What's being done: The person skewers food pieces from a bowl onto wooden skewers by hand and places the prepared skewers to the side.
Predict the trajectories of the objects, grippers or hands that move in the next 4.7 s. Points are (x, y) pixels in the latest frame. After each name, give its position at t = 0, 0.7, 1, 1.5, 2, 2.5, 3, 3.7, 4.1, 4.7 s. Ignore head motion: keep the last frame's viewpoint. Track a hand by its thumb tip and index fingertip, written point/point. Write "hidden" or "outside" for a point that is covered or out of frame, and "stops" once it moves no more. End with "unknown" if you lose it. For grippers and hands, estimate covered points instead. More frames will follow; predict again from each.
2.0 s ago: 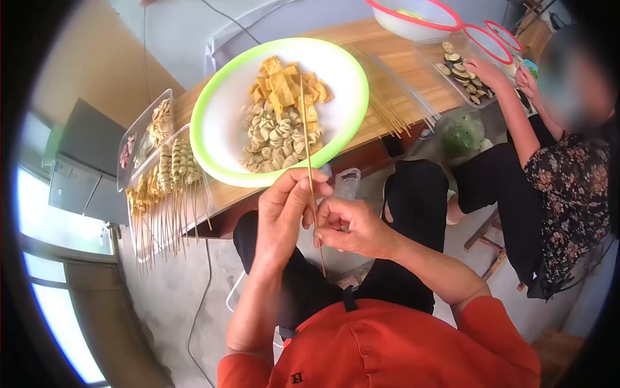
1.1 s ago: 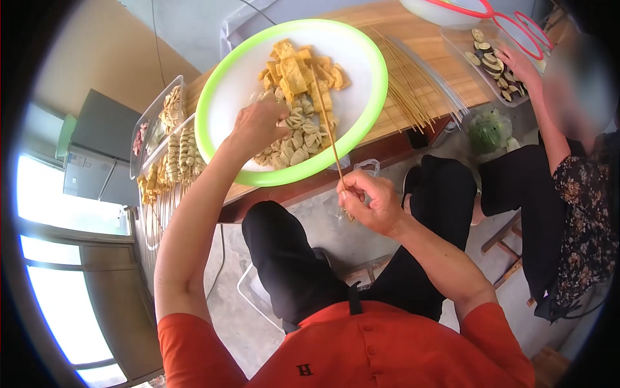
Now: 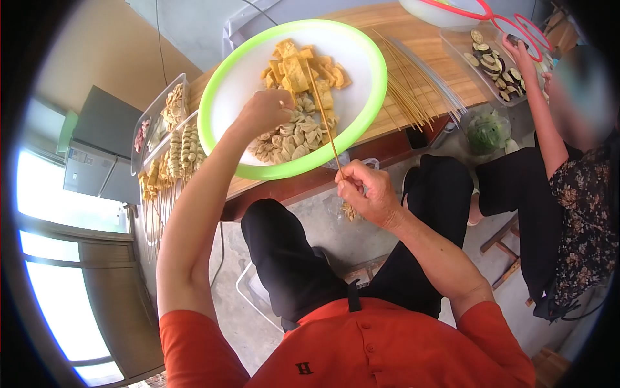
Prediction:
wooden skewer: (330, 139) (338, 144) (341, 188) (307, 228) (301, 233) (306, 233) (305, 234) (306, 224) stops
pale spiral gluten roll: hidden (240, 101) (234, 130) (224, 153) (224, 161) (233, 162) (236, 162) (238, 167) (243, 171) (242, 186)
left hand: (288, 115)/(287, 108) (224, 95)/(241, 85) (216, 117)/(238, 101) (202, 144)/(219, 121) (203, 152)/(223, 129) (209, 154)/(229, 130) (213, 154)/(228, 131) (222, 165)/(234, 134) (222, 168)/(241, 138) (217, 178)/(243, 149)
right hand: (340, 183)/(344, 182) (345, 192)/(344, 190) (350, 234)/(342, 228) (344, 272)/(332, 266) (338, 275)/(325, 270) (339, 277)/(327, 271) (338, 278)/(325, 273) (340, 278)/(327, 271) (342, 276)/(328, 269) (346, 275)/(332, 269)

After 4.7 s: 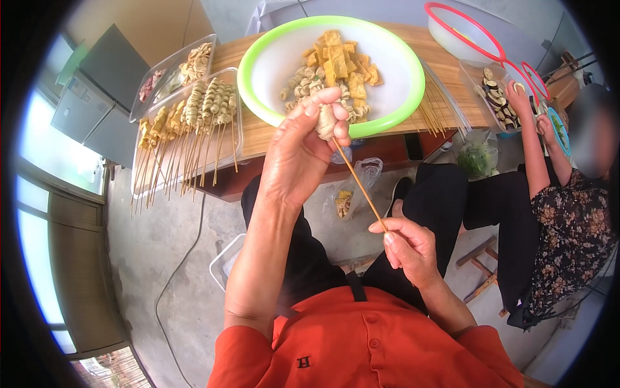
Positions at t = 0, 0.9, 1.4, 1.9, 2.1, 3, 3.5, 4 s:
wooden skewer: (358, 180) (408, 162) (405, 153) stops
pale spiral gluten roll: (326, 121) (402, 121) (401, 127) (400, 129) stops
left hand: (310, 104)/(334, 90) (314, 81)/(316, 77) (318, 96)/(320, 90) (312, 71)/(310, 70) (305, 68)/(303, 62) (346, 84)/(348, 83) (340, 106)/(346, 98) (339, 86)/(336, 85)
right hand: (387, 236)/(374, 229) (409, 197)/(402, 189) (412, 194)/(404, 187) (410, 195)/(404, 188) stops

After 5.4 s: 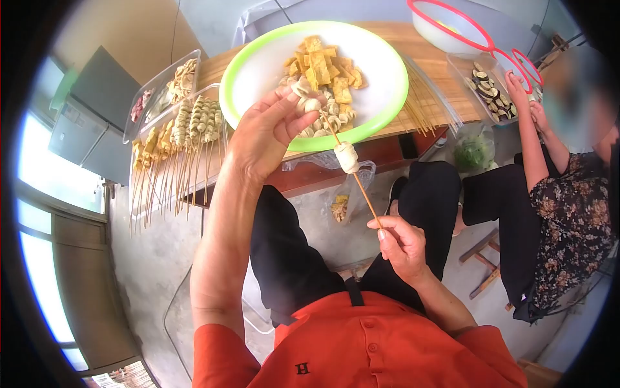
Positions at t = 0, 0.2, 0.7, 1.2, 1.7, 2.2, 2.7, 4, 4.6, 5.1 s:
wooden skewer: (359, 183) (358, 186) (376, 133) (378, 103) (385, 107) (393, 99) (378, 101) (378, 123) (352, 197) (352, 195)
pale spiral gluten roll: (347, 157) (343, 160) (363, 85) (371, 49) (383, 58) (391, 55) (370, 56) (357, 74) (333, 176) (332, 172)
pale spiral gluten roll: (306, 98) (301, 100) (328, 125) (350, 153) (359, 160) (363, 159) (360, 168) (340, 159) (286, 122) (291, 122)
left hand: (292, 95)/(304, 85) (286, 98)/(300, 90) (321, 122)/(324, 117) (344, 150)/(337, 145) (342, 158)/(342, 154) (344, 165)/(344, 157) (342, 173)/(345, 156) (338, 171)/(329, 135) (284, 133)/(271, 108) (282, 135)/(273, 110)
right hand: (380, 234)/(372, 225) (378, 236)/(371, 227) (384, 192)/(373, 183) (354, 175)/(369, 145) (361, 171)/(373, 156) (369, 171)/(381, 150) (367, 175)/(371, 154) (394, 186)/(387, 158) (396, 255)/(380, 236) (393, 253)/(379, 233)

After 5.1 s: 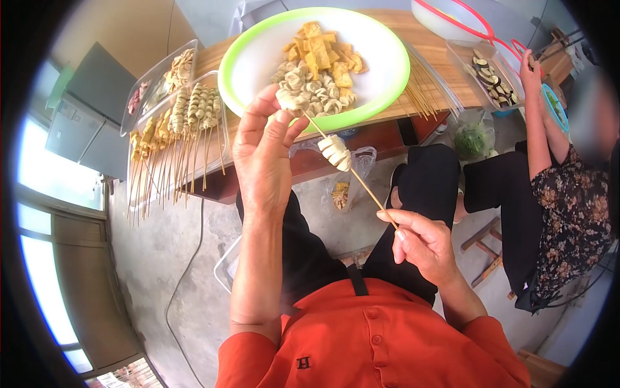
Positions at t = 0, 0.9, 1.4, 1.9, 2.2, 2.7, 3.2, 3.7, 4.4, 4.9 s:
wooden skewer: (356, 176) (352, 178) (351, 176) (351, 174) (348, 177) (349, 177) (350, 176) (355, 163) (350, 174) (329, 181)
pale spiral gluten roll: (335, 152) (333, 160) (336, 157) (333, 154) (330, 158) (331, 157) (332, 154) (336, 135) (325, 135) (309, 155)
pale spiral gluten roll: (293, 101) (293, 111) (303, 114) (306, 117) (301, 122) (304, 123) (311, 126) (318, 106) (306, 105) (289, 117)
left hand: (283, 113)/(274, 89) (279, 112)/(279, 94) (290, 116)/(288, 98) (288, 117)/(290, 98) (280, 110)/(290, 91) (283, 113)/(295, 95) (292, 113)/(302, 98) (303, 114)/(316, 95) (334, 156)/(342, 129) (294, 146)/(312, 124)
right hand: (399, 235)/(384, 215) (399, 236)/(382, 218) (396, 236)/(379, 219) (395, 236)/(377, 219) (395, 236)/(377, 219) (394, 235)/(377, 217) (394, 233)/(377, 216) (389, 226)/(375, 205) (374, 225)/(361, 203) (354, 229)/(342, 206)

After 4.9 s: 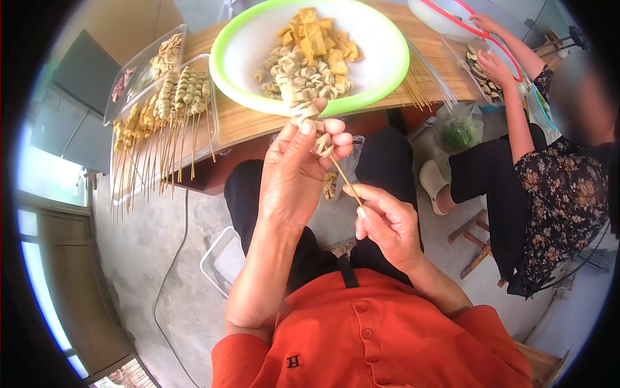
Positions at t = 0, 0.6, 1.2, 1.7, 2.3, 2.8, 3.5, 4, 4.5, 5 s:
wooden skewer: (335, 163) (336, 168) (335, 170) (337, 166) (346, 156) (349, 154) (350, 158) (385, 126) (382, 114) (356, 142)
pale spiral gluten roll: (317, 134) (320, 144) (319, 147) (321, 142) (330, 130) (340, 130) (340, 133) (376, 96) (375, 80) (345, 113)
pale spiral gluten roll: (294, 95) (294, 98) (291, 100) (293, 96) (307, 88) (312, 80) (312, 80) (364, 39) (367, 23) (325, 45)
left hand: (306, 122)/(320, 103) (298, 120)/(308, 99) (288, 113)/(306, 93) (284, 98)/(296, 80) (291, 90)/(308, 80) (339, 132)/(334, 107) (358, 156)/(342, 117) (351, 174)/(337, 146) (325, 159)/(325, 154) (313, 82)/(314, 61)
right hand: (361, 212)/(349, 188) (360, 214)/(347, 191) (360, 215)/(347, 192) (363, 210)/(349, 188) (369, 203)/(356, 181) (370, 203)/(358, 181) (367, 203)/(356, 180) (384, 173)/(375, 148) (382, 162)/(364, 139) (369, 190)/(348, 168)

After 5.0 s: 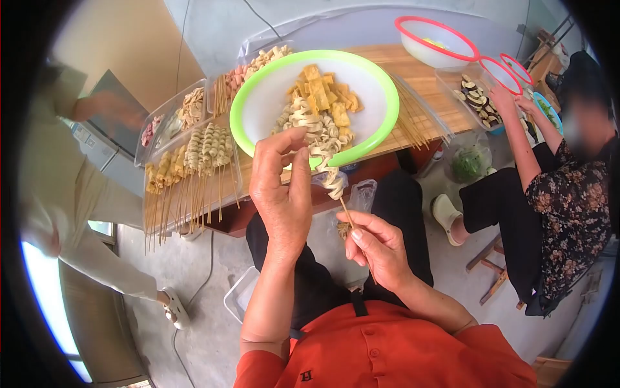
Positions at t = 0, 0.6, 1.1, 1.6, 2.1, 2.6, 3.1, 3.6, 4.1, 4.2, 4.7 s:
wooden skewer: (339, 196) (339, 198) (340, 199) (364, 160) (344, 157) (192, 162) (196, 173) stops
pale spiral gluten roll: (328, 175) (329, 176) (329, 178) (360, 130) (341, 128) (192, 135) (199, 151) stops
pale spiral gluten roll: (306, 124) (306, 125) (307, 132) (357, 86) (339, 88) (192, 114) (202, 132) stops
left hand: (303, 152)/(301, 137) (304, 157)/(307, 146) (301, 157)/(296, 137) (336, 216)/(336, 208) (344, 240)/(346, 228) (207, 225)/(208, 216) (198, 213)/(198, 208) (245, 157)/(226, 131) (306, 119)/(295, 99) (308, 122)/(300, 104) (314, 125)/(308, 113)
right hand: (356, 232)/(340, 215) (356, 232)/(341, 215) (355, 232)/(340, 217) (369, 192)/(359, 175) (344, 187)/(335, 170) (349, 208)/(338, 203) (360, 205)/(350, 203) (362, 210)/(353, 206) (422, 178)/(414, 172) (425, 175)/(418, 168) (437, 168)/(437, 159)

